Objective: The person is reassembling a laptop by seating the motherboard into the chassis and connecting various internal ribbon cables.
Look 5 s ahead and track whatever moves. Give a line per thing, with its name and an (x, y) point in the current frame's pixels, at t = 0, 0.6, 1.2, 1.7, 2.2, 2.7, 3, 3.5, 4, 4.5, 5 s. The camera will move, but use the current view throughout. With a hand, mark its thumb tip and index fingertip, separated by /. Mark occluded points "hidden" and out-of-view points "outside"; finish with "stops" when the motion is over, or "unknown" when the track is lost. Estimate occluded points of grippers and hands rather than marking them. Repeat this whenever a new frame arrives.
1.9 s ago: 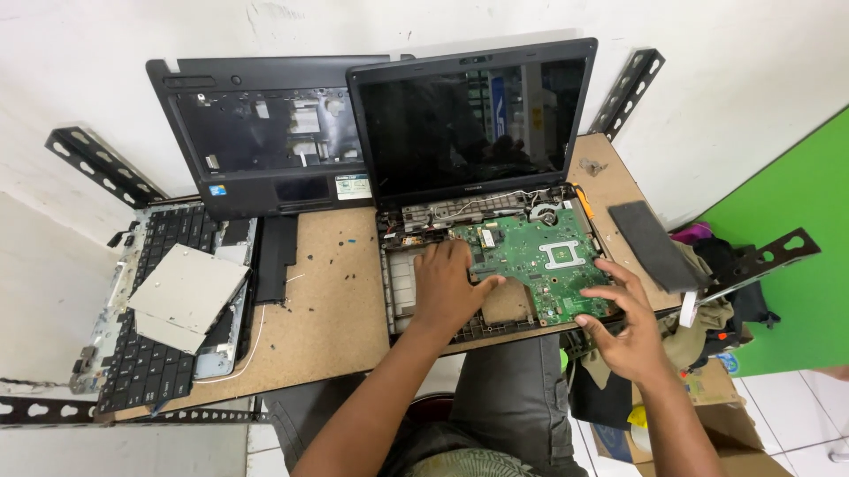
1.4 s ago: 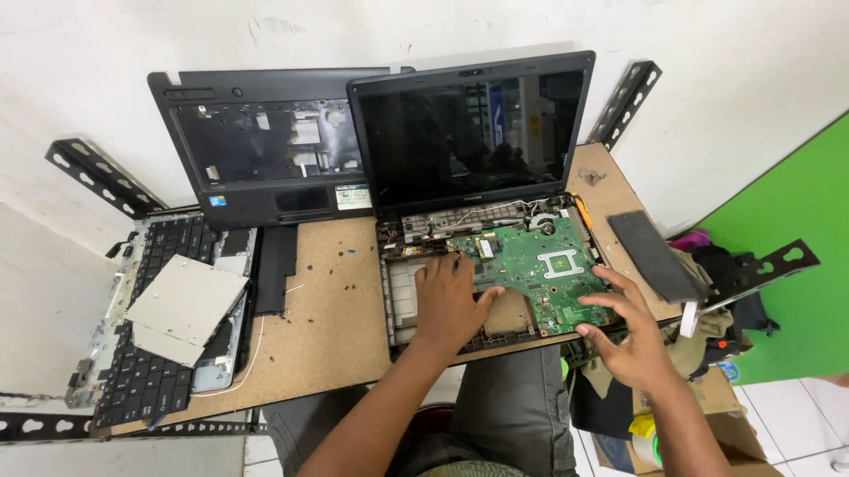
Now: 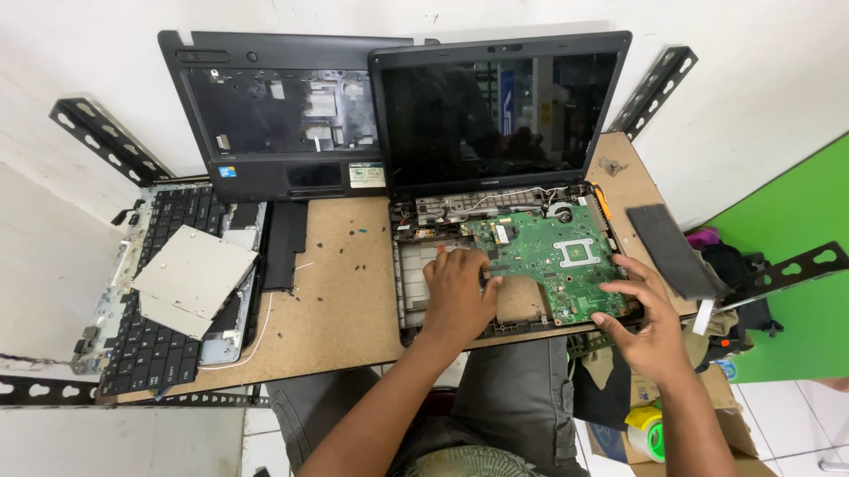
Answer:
left hand: (497, 279)/(488, 268) (499, 276)/(489, 254) (501, 275)/(490, 249) (501, 276)/(491, 250) (501, 274)/(491, 247) (502, 275)/(494, 251) stops
right hand: (595, 310)/(603, 288) (604, 302)/(612, 289) (593, 304)/(599, 288) (589, 303)/(602, 280) (589, 305)/(603, 265) (600, 308)/(603, 275) (600, 308)/(596, 278) (597, 307)/(594, 276) (601, 288)/(606, 260) (587, 198)/(588, 190) (588, 199)/(588, 195)

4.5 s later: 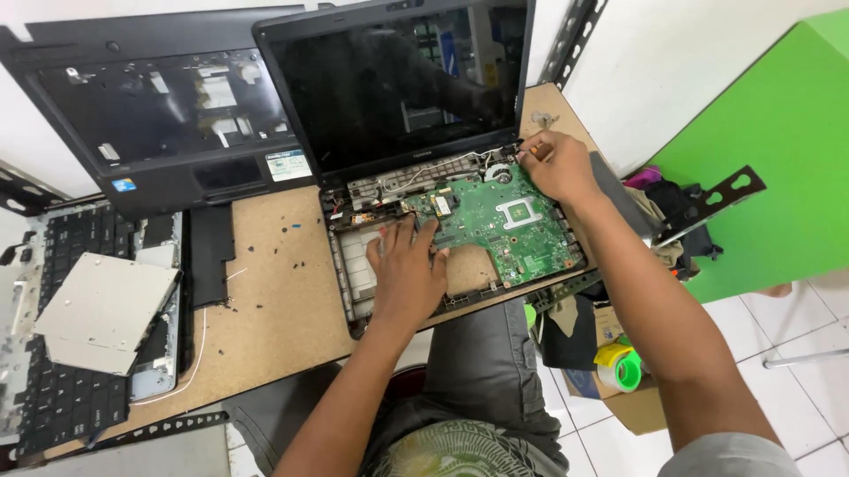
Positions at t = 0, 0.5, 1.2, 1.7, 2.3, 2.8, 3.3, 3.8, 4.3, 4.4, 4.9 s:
left hand: (442, 249)/(435, 223) (443, 249)/(438, 228) (442, 245)/(439, 228) (444, 242)/(438, 226) (446, 246)/(437, 233) (446, 248)/(437, 236) (446, 251)/(435, 237) (522, 287)/(504, 277) (526, 279)/(501, 273) stops
right hand: (524, 157)/(524, 148) (526, 157)/(525, 153) (533, 154)/(529, 148) (535, 155)/(532, 150) (531, 158)/(531, 153) (525, 158)/(528, 155) (543, 257)/(540, 230) (553, 267)/(554, 235) (553, 265)/(554, 231) (556, 265)/(557, 227) (559, 264)/(557, 223)

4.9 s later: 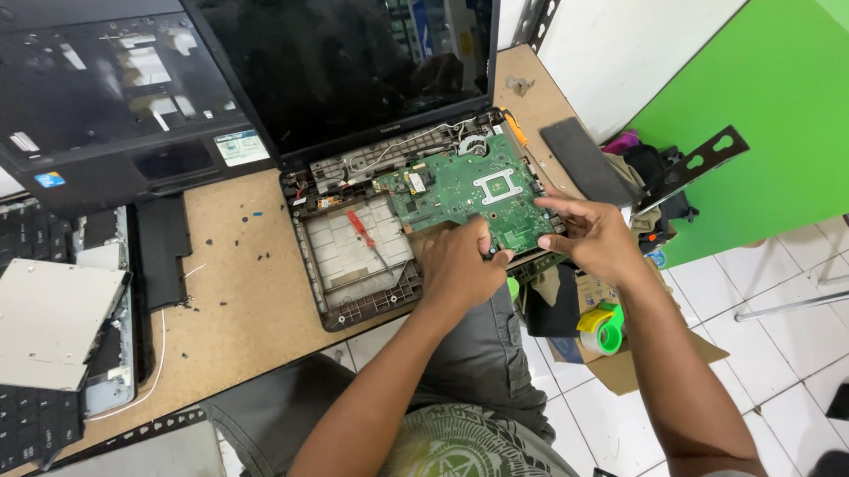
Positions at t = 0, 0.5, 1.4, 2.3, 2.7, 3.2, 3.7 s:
left hand: (504, 258)/(482, 256) (508, 254)/(485, 260) (506, 249)/(488, 262) (521, 187)/(494, 153) (520, 188)/(493, 155) (520, 186)/(493, 156) (513, 187)/(495, 148)
right hand: (539, 241)/(536, 198) (548, 237)/(542, 194) (545, 205)/(537, 183) (500, 129)/(507, 132) (499, 131)/(509, 134) (510, 140)/(513, 135) (532, 182)/(536, 168)

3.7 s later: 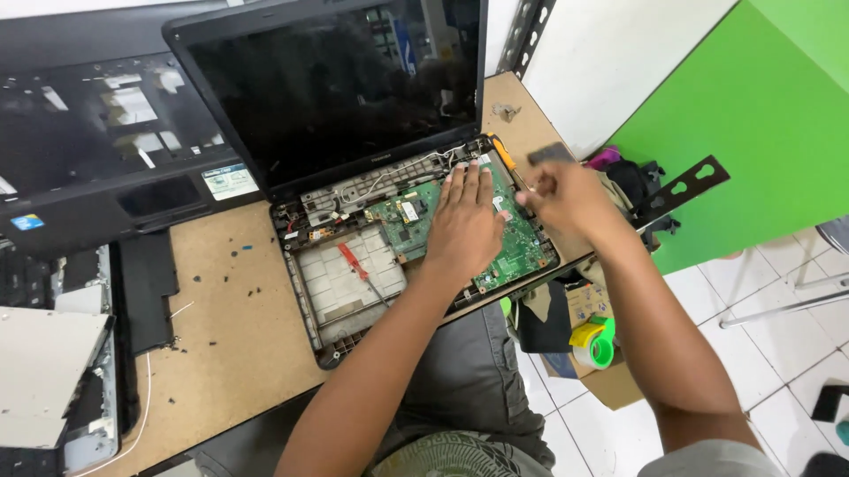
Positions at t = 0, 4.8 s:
looped white display cable: (463, 163) (437, 172)
left hand: (505, 211)/(486, 173) outside
right hand: (523, 206)/(526, 191) (434, 175)/(443, 170)

